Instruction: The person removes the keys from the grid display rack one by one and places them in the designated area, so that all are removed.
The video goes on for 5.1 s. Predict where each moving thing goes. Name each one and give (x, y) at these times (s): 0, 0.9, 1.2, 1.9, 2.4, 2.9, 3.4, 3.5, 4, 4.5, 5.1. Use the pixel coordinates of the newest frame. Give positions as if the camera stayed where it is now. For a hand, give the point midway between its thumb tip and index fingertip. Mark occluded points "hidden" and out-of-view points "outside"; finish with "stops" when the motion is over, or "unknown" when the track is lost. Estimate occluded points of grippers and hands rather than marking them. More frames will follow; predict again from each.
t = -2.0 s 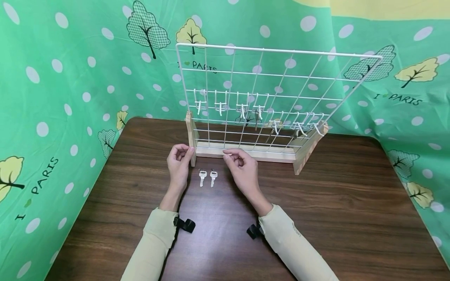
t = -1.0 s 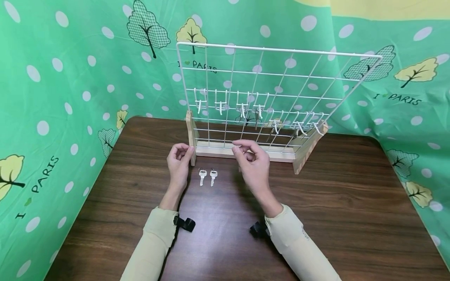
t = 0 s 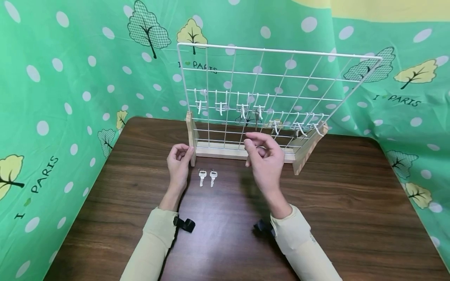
silver key with small ring: (242, 119) (242, 119) (242, 119) (239, 122) (239, 123) (240, 125) (241, 129) (240, 130) (235, 142) (234, 150) (231, 158)
right hand: (254, 138) (251, 119) (248, 118) (248, 116) (247, 119) (250, 121) (250, 124) (249, 126) (244, 136) (245, 145) (242, 153)

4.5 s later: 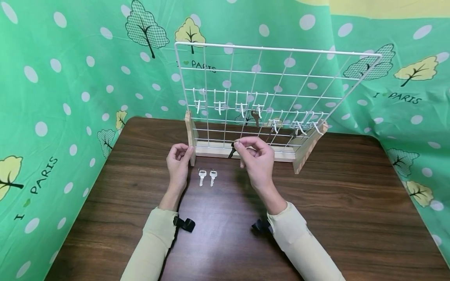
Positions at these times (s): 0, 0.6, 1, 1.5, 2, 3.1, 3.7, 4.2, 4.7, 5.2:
silver key with small ring: (233, 149) (230, 158) (228, 161) (226, 167) (226, 170) (223, 176) stops
right hand: (244, 144) (242, 152) (241, 156) (237, 161) (236, 164) (232, 171) (231, 171) (231, 171) (234, 171) (232, 176)

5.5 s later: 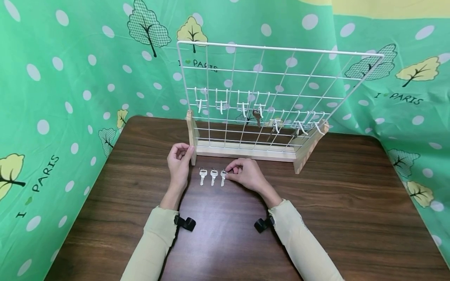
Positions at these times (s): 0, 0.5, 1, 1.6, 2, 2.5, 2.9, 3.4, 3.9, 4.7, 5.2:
right hand: (232, 175) (233, 175) (233, 173) (237, 169) (239, 165) (244, 159) (251, 150) (263, 142) (276, 125) (272, 112) (269, 110)

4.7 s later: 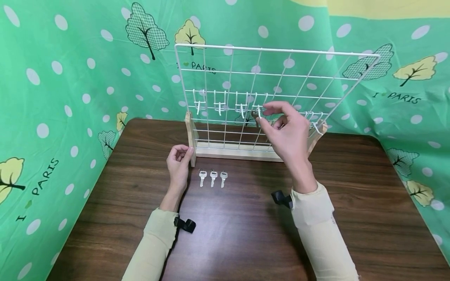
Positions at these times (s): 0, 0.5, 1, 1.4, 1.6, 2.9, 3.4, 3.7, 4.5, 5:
silver key with small ring: (255, 116) (255, 116) (254, 118) (255, 120) (256, 121) (258, 127) (257, 133) (253, 141) (244, 156) (244, 161)
right hand: (270, 113) (267, 111) (267, 113) (269, 114) (270, 115) (274, 120) (272, 126) (267, 134) (259, 150) (258, 156)

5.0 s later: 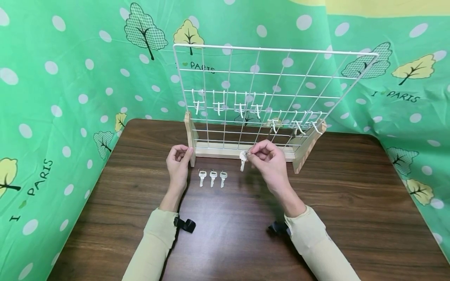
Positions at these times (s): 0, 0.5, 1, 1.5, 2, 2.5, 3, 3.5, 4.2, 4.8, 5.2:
silver key with small ring: (243, 160) (239, 166) (238, 170) (238, 173) (236, 177) stops
right hand: (258, 155) (252, 162) (250, 167) (250, 169) (247, 172) (246, 173) (246, 174) (245, 174) (245, 173) (245, 172) (247, 169)

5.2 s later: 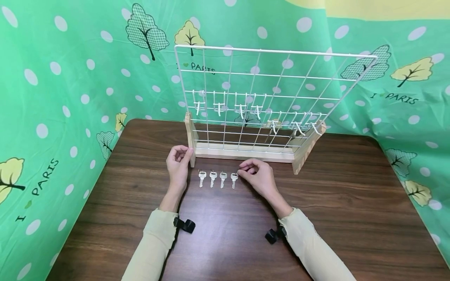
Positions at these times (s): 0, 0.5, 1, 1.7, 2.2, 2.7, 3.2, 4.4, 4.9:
silver key with small ring: (271, 134) (271, 134) (271, 134) (271, 134) (271, 134) (273, 139) (271, 143) (274, 145) (274, 146)
right hand: (247, 170) (254, 160) (261, 153) (268, 144) (275, 139) (281, 140) stops

